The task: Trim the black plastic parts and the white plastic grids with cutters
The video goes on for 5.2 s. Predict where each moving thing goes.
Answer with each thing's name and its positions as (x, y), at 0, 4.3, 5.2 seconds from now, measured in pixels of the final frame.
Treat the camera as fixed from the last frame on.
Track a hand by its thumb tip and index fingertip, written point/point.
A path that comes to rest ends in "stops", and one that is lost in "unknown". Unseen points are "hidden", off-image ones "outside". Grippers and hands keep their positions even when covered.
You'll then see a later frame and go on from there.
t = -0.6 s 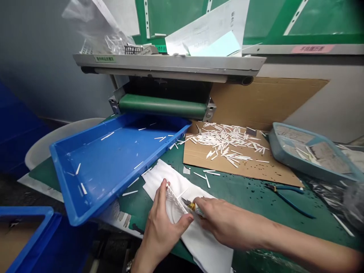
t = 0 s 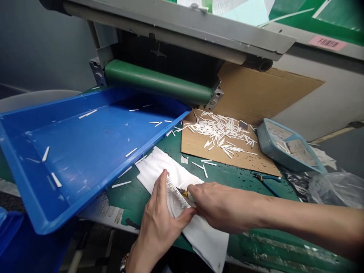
yellow-handled cutters: (185, 194) hidden (222, 186)
white plastic grid: hidden (168, 72) (181, 188)
left hand: (188, 205)/(165, 170) (174, 77)/(157, 71) (196, 200)/(170, 160)

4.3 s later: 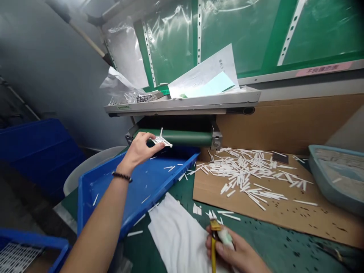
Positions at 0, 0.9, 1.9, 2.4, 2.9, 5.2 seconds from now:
yellow-handled cutters: hidden (222, 254) (189, 259) (196, 264) (211, 251) hidden
white plastic grid: (162, 141) (177, 249) (180, 258) (183, 253) (172, 257) hidden
left hand: (163, 145)/(157, 140) (195, 271)/(169, 213) outside/(169, 220) outside/(168, 219) (163, 254)/(165, 237) unknown

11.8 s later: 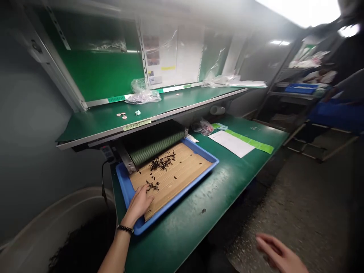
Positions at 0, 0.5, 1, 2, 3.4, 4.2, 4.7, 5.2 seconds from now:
handful of small black plastic parts: hidden hidden hidden hidden hidden hidden (154, 176) (159, 182)
left hand: (152, 196)/(149, 185) (158, 175)/(158, 179) (164, 165)/(165, 168) unknown
right hand: (245, 224)/(243, 224) (182, 161)/(178, 151) (173, 161)/(168, 157) (130, 204)/(123, 202) (183, 163)/(181, 165) (175, 157)/(173, 160) (174, 155)/(173, 157) (163, 170)/(160, 174)

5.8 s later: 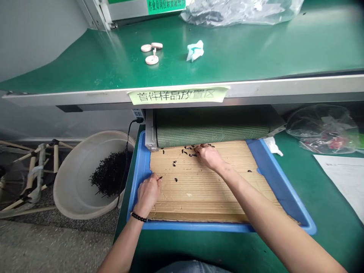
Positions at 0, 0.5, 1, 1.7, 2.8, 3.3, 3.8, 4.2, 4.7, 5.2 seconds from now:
handful of small black plastic parts: (155, 182) (156, 177) (159, 156) (159, 157) (164, 157) (164, 156) (165, 171) (163, 171) (176, 166) (169, 199)
left hand: (160, 180)/(159, 182) (161, 172)/(160, 173) (163, 154)/(165, 156) (166, 154)/(167, 153) (169, 151)/(170, 152) (169, 152)/(171, 154) (170, 165)/(170, 163) (169, 161)/(172, 163) (185, 166)/(185, 167) (173, 188)/(173, 190)
right hand: (200, 153)/(198, 154) (194, 151)/(193, 150) (188, 153)/(187, 149) (187, 154)/(183, 155) (181, 153)/(180, 149) (178, 153)/(177, 155) unknown

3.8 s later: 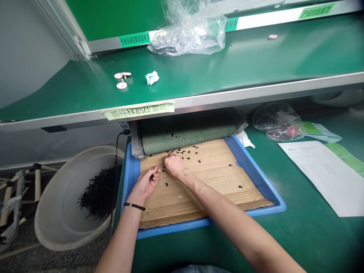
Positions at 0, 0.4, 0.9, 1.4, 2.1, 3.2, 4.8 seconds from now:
handful of small black plastic parts: (152, 177) (152, 178) (164, 171) (157, 202) (157, 199) (168, 174) (178, 171)
left hand: (157, 170)/(157, 169) (156, 167)/(160, 169) (172, 170)/(171, 170) (160, 191)/(160, 193) (158, 186)/(162, 185) (175, 171)/(175, 172) (182, 161)/(180, 164)

